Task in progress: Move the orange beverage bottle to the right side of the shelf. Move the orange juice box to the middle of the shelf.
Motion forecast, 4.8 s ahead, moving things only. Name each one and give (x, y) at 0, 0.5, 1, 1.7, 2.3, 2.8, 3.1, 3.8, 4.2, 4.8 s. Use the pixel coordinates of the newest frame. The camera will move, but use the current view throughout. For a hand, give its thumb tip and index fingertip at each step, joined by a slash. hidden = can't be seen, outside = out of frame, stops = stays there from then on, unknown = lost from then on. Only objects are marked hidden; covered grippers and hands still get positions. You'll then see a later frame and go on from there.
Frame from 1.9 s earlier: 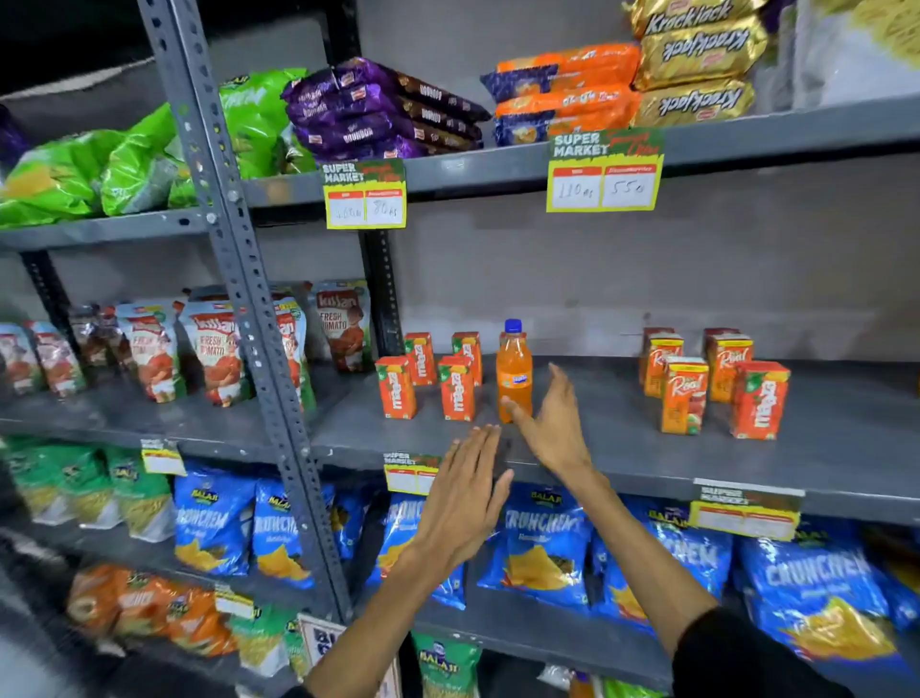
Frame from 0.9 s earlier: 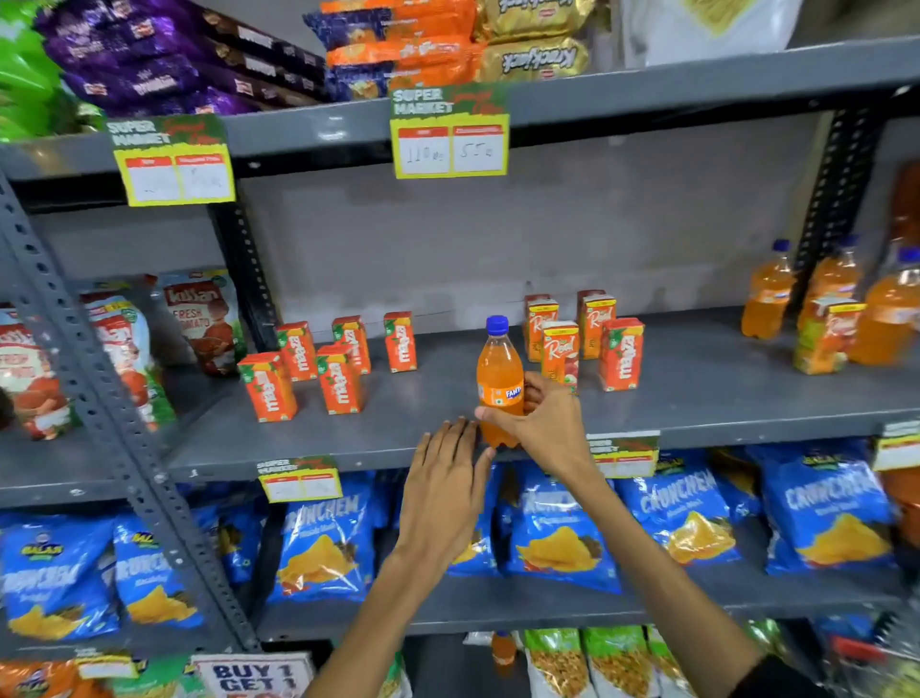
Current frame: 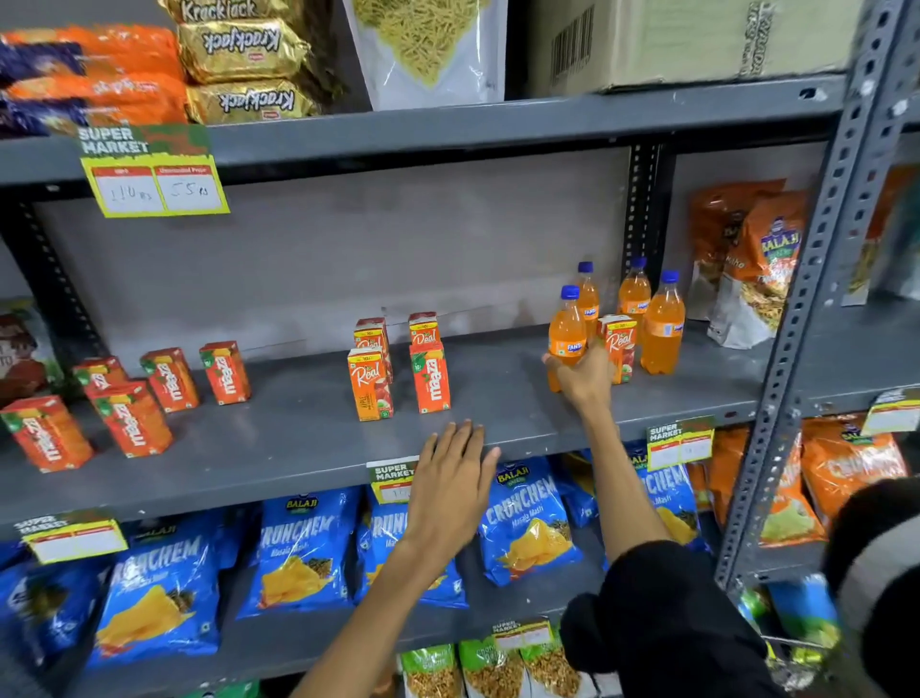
orange Maaza juice box: (430, 379) (430, 379) (430, 379) (432, 375) (276, 402) (204, 411) (210, 404) (204, 409) stops
left hand: (493, 451)/(477, 432) (492, 453)/(476, 427) (406, 460)/(394, 439) (367, 469)/(352, 439) (205, 505)/(192, 479) (153, 510)/(146, 483) (153, 510)/(146, 482) (286, 490)/(279, 465) (449, 463)/(432, 434) (484, 457)/(464, 434)
right hand: (546, 357)/(563, 350) (553, 376)/(579, 358) (459, 388)/(495, 372) (409, 398)/(435, 387) (250, 425)/(277, 420) (170, 436)/(212, 420) (176, 432)/(225, 411) (317, 428)/(333, 413) (554, 383)/(563, 363) (593, 361)/(632, 352)

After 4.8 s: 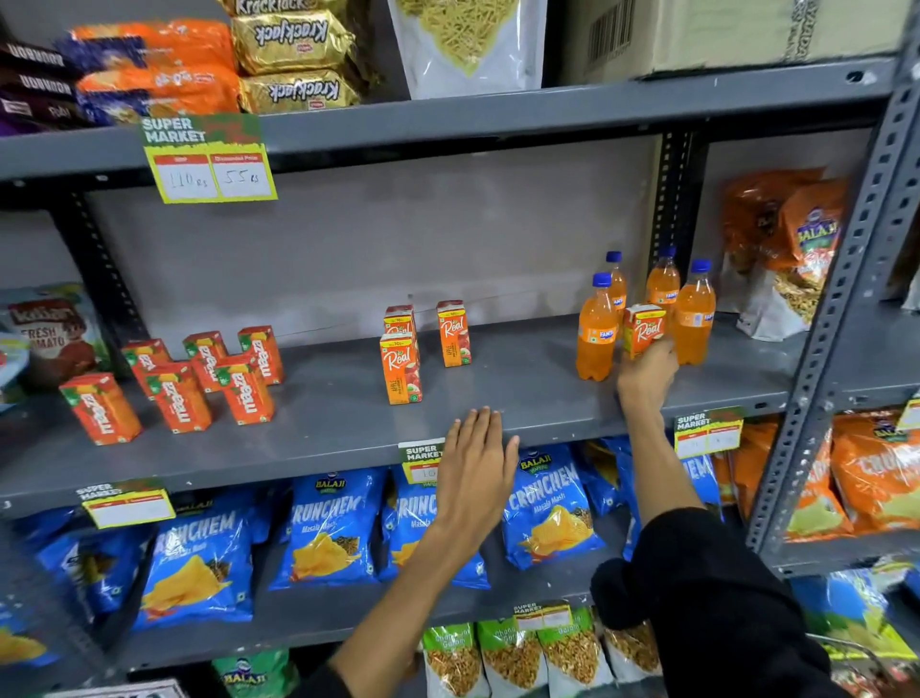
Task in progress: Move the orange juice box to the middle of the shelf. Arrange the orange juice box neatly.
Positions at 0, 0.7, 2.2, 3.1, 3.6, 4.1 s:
orange Real juice box: (643, 334) (552, 359) (462, 361) stops
left hand: (512, 440)/(492, 418) (467, 444)/(450, 421) (239, 439)/(244, 433) (189, 420)/(168, 420) (188, 417)/(168, 420) (190, 421)/(158, 401)
right hand: (620, 350)/(660, 342) (527, 380)/(563, 363) (303, 412)/(326, 400) (219, 417)/(270, 399) (213, 417)/(263, 399) (248, 409)/(282, 390)

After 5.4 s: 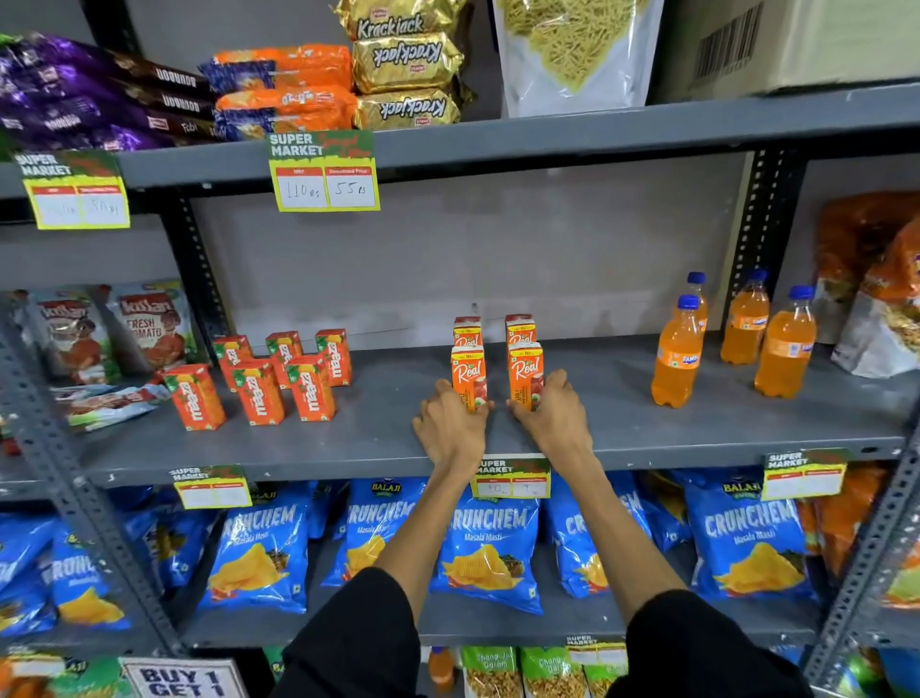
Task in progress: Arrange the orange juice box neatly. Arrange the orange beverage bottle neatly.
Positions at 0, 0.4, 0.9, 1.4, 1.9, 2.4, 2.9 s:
orange soda bottle with blue cap: (677, 353) (677, 353) (677, 353) (677, 353) (686, 348) (722, 345) (723, 344)
left hand: (492, 401)/(453, 395) (495, 400)/(454, 397) (514, 394)/(496, 384) (672, 392)/(646, 374) (706, 387)/(671, 366) (740, 382)/(705, 358) (747, 383)/(705, 354)
right hand: (509, 405)/(545, 390) (508, 404)/(545, 388) (568, 400)/(581, 399) (743, 377)/(761, 365) (756, 379)/(800, 370) stops

